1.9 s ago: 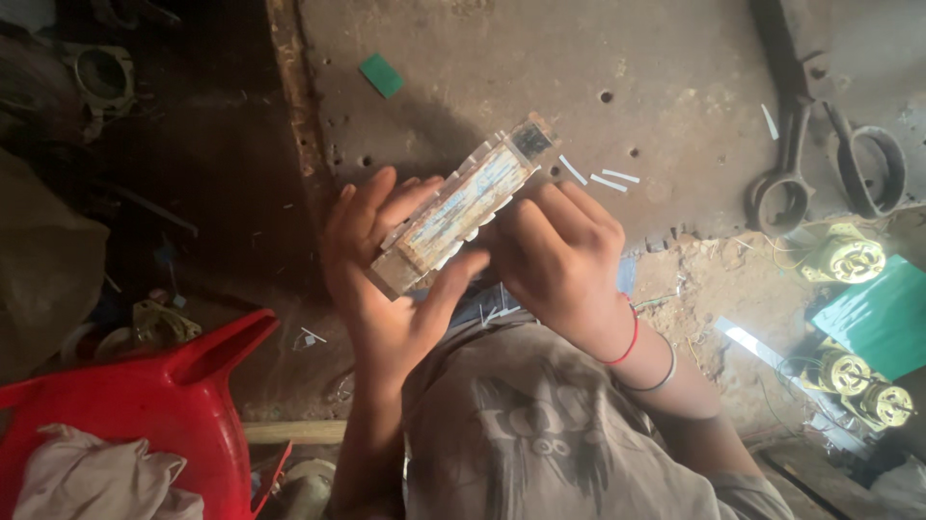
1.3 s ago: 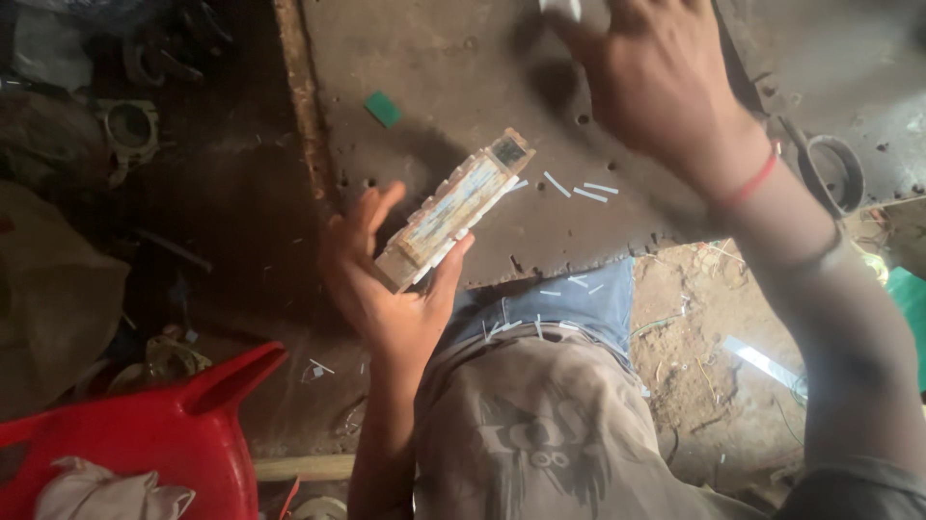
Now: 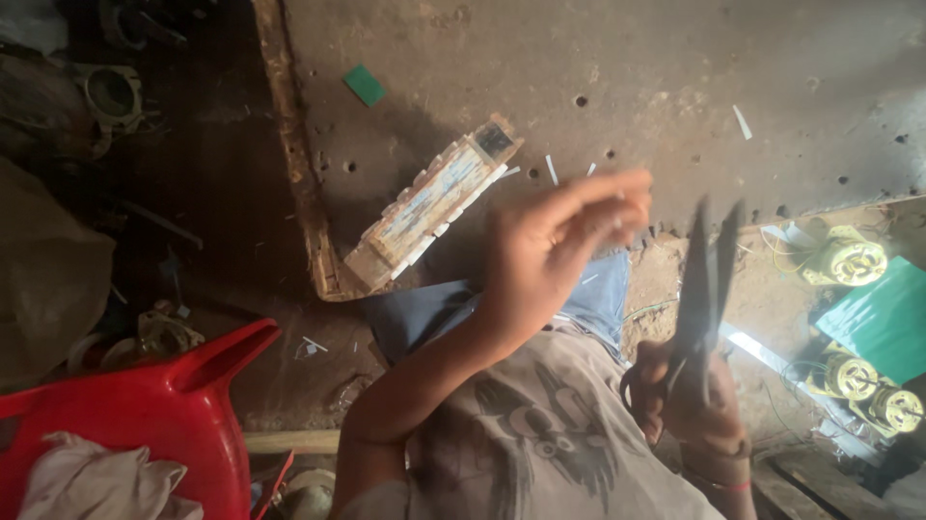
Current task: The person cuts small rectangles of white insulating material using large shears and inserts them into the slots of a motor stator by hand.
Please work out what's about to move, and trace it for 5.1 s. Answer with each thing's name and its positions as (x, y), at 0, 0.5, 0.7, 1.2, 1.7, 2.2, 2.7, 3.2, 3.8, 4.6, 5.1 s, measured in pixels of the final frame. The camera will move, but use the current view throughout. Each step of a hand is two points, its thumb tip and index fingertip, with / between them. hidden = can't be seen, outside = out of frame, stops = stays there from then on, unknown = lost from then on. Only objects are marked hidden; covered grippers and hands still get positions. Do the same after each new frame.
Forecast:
large metal shears: (697, 325) (649, 340) (647, 342) (644, 338) (670, 345) (642, 336) (638, 333) (759, 91) (780, 74) stops
small white insulation piece: (608, 201) (623, 229) (623, 218) (630, 225) (595, 200) (623, 216) (622, 218) (611, 254) (638, 284) (610, 277) (583, 286)
left hand: (627, 208)/(641, 178) (611, 217)/(631, 188) (615, 230)/(631, 194) (623, 239)/(641, 215) (601, 210)/(599, 180) (610, 227)/(622, 200) (609, 229)/(625, 207) (591, 259)/(605, 230) (586, 289)/(594, 259) (585, 295)/(604, 280) (583, 334)/(556, 291)
right hand: (720, 414)/(655, 376) (685, 423)/(619, 381) (679, 423)/(620, 382) (627, 411)/(618, 376) (673, 416)/(633, 375) (648, 412)/(613, 373) (610, 394)/(620, 376) (753, 193)/(774, 162) (665, 283)/(668, 285) (630, 288)/(629, 280) (589, 304)/(608, 284)

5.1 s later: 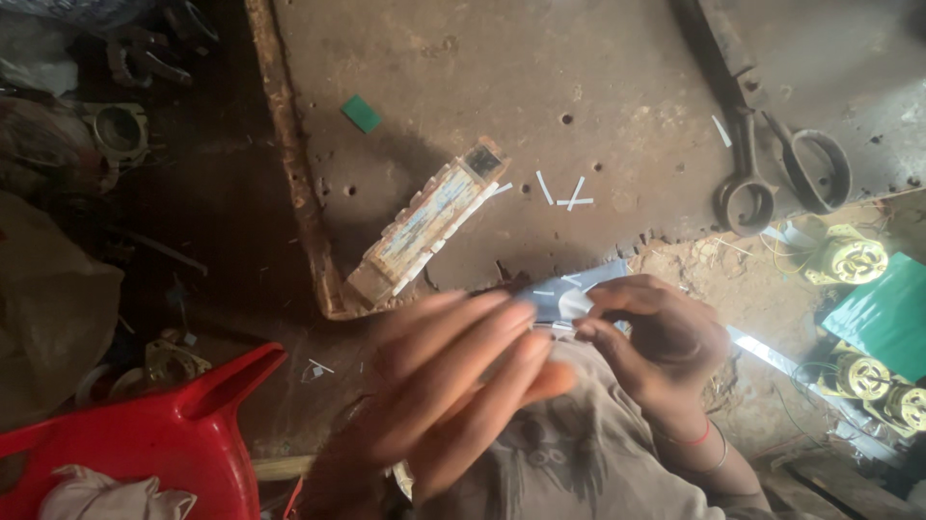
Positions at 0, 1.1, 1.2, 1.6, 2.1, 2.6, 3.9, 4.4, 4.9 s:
metal motor stator: (430, 221) (531, 205) (532, 203) (526, 199) (498, 206) (506, 212) (513, 214) (515, 197) (496, 189)
left hand: (568, 353)/(537, 313) (557, 240)/(539, 137) (553, 239)/(538, 140) (548, 250)/(501, 131) (489, 299)/(499, 148) (507, 312)/(495, 146) (541, 297)/(505, 156) (477, 283)/(505, 129) (473, 262)/(494, 135)
right hand: (580, 321)/(598, 301) (573, 244)/(565, 231) (574, 240)/(564, 227) (556, 234)/(561, 224) (549, 235)/(543, 222) (551, 237)/(548, 232) (541, 244)/(555, 228) (560, 214)/(573, 205) (554, 208)/(567, 203)

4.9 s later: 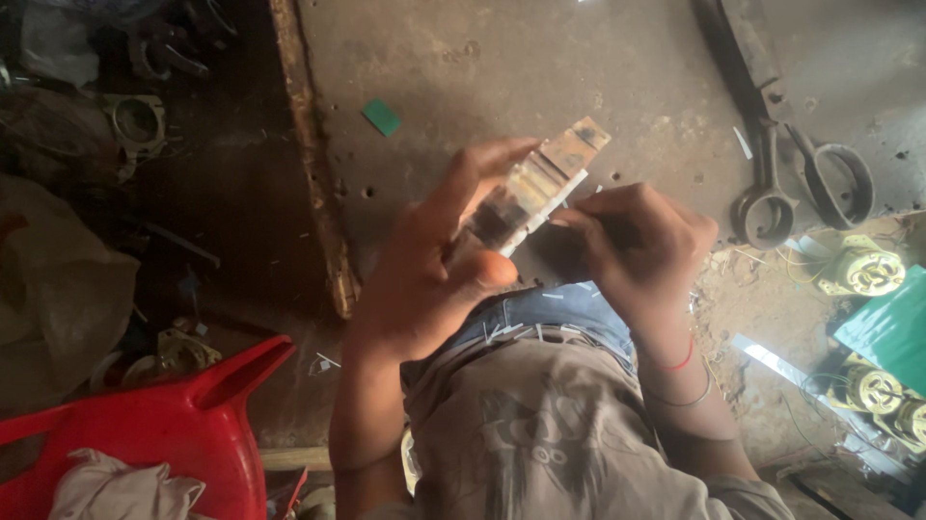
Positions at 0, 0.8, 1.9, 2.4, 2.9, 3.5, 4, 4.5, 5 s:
metal motor stator: (530, 194) (545, 208) (499, 238) (495, 224) (488, 225) stops
large metal shears: (768, 108) (768, 108) (768, 108) (768, 108) (768, 108) (770, 237) (684, 358) (666, 359) (669, 355)
small white insulation piece: outside outside outside outside outside (641, 183) (644, 233) (653, 251) (642, 229)
left hand: (513, 267)/(525, 138) (565, 312)/(499, 144) (444, 263)/(447, 254) (436, 260)/(438, 227) (462, 304)/(379, 276) (634, 211)/(626, 194) (620, 237)/(612, 212) (629, 261)/(639, 227) (623, 243)/(635, 215)
right hand: (575, 211)/(589, 206) (581, 222)/(588, 221) (630, 77)/(611, 39) (609, 116)/(595, 53) (677, 244)/(673, 199) (703, 314)/(745, 274) (725, 445)/(628, 407) (693, 437)/(620, 404) (637, 436)/(639, 404)

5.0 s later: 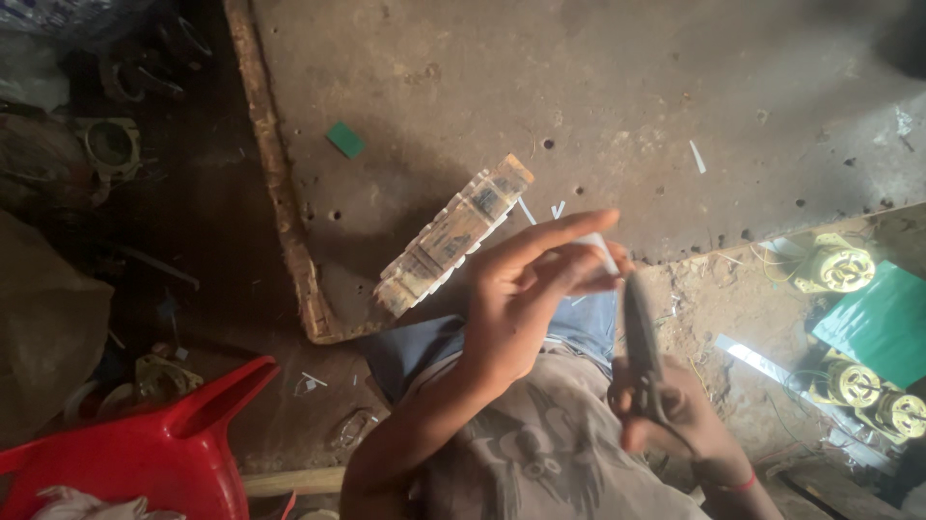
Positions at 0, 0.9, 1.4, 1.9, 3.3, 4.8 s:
metal motor stator: (453, 237) (453, 237) (453, 237) (453, 237) (453, 237) (465, 223)
large metal shears: (645, 368) (633, 374) (758, 311) (746, 107) stops
small white insulation piece: (600, 251) (609, 278) (595, 285) (603, 321) (525, 273) hidden
left hand: (591, 261)/(601, 233) (598, 280)/(606, 259) (585, 277)/(601, 253) (569, 317)/(588, 295) (496, 363)/(473, 351) (461, 190)/(481, 173)
right hand: (623, 448)/(626, 415) (648, 445)/(609, 418) (692, 344)/(686, 324) (635, 300)/(650, 281) (539, 284)/(550, 268) (517, 219)/(537, 230)

